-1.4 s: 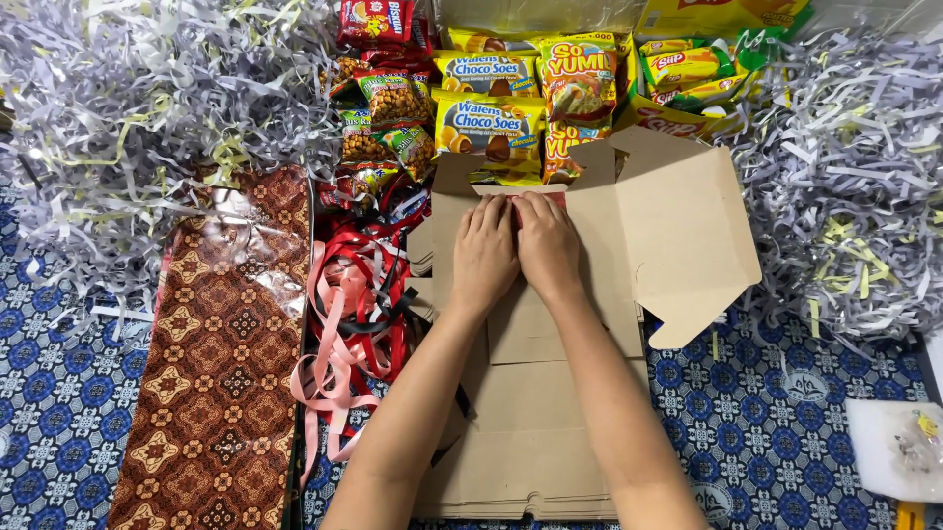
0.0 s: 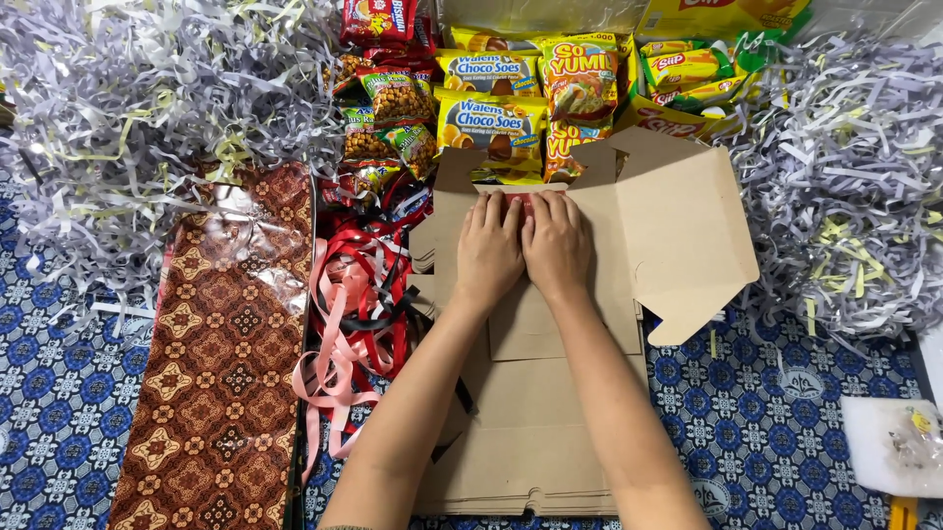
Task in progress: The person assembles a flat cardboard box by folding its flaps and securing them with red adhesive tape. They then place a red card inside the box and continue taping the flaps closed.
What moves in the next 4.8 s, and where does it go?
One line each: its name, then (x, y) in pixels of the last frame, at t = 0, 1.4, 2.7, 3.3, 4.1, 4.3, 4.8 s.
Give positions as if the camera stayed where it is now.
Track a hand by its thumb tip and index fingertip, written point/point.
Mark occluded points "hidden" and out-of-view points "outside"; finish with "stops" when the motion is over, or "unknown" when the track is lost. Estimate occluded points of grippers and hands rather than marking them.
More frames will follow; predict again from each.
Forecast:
flat die-cut cardboard box with red outer side: (578, 243) (565, 251) (544, 244) stops
left hand: (528, 223)/(517, 200) (476, 169)/(499, 161) (547, 327)/(553, 315) (559, 331)/(551, 287) (554, 309)/(559, 300) (557, 308)/(562, 297) (552, 309)/(554, 301)
right hand: (531, 220)/(533, 197) (640, 364)/(584, 322) (610, 335)/(576, 306) (601, 312)/(593, 284) (563, 301)/(569, 290) (563, 304)/(567, 299) (581, 309)/(573, 304)

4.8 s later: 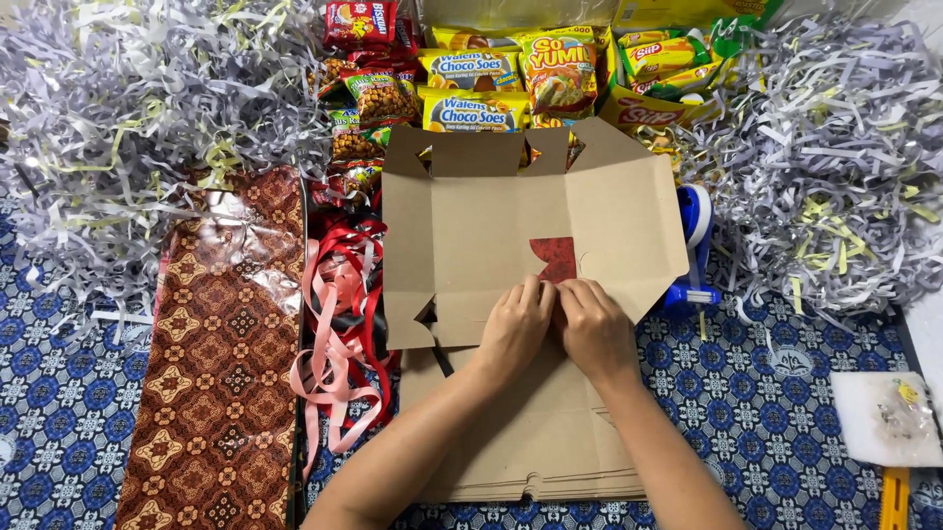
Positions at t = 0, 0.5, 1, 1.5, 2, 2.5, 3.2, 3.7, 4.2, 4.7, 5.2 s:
flat die-cut cardboard box with red outer side: (529, 233) (529, 234) (526, 234) (529, 235) (529, 235) (528, 235) (528, 234) (529, 234) (527, 233) (525, 224) (549, 192)
left hand: (540, 297)/(541, 290) (535, 295)/(536, 298) (538, 292)/(543, 290) (546, 296)/(542, 300) (546, 307)/(547, 301) (546, 304)/(548, 297) (549, 304)/(551, 289) (544, 294)/(550, 282) (548, 295)/(537, 274) (525, 297)/(536, 295) (439, 238)/(443, 209)
right hand: (567, 295)/(559, 290) (559, 287)/(562, 285) (565, 290)/(555, 285) (574, 292)/(557, 291) (574, 294)/(560, 287) (571, 293)/(559, 289) (570, 289)/(567, 294) (568, 292)/(565, 299) (610, 169)/(626, 117) (661, 165)/(667, 148) (659, 274)/(682, 246)

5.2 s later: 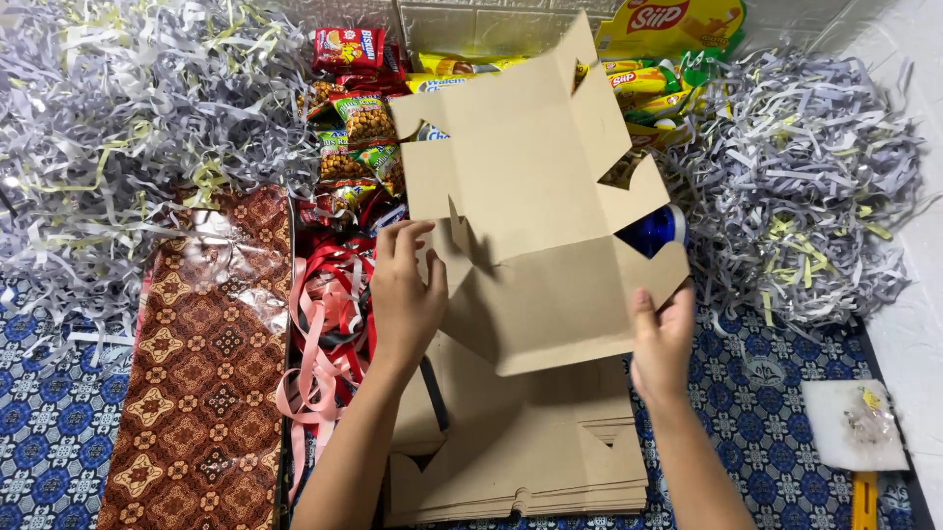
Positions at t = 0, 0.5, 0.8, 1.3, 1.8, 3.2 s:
flat die-cut cardboard box with red outer side: (533, 213) (515, 248) (513, 254) (509, 246) (500, 236) (518, 232)
left hand: (429, 258)/(432, 230) (420, 284)/(432, 248) (416, 268)/(429, 233) (402, 258)/(426, 225) (383, 248)/(395, 219) (500, 295)/(496, 296)
right hand: (639, 291)/(660, 264) (525, 373)/(550, 344) (557, 382)/(551, 360) (541, 338)/(538, 328) (522, 327)/(516, 335) (519, 303)/(521, 273)

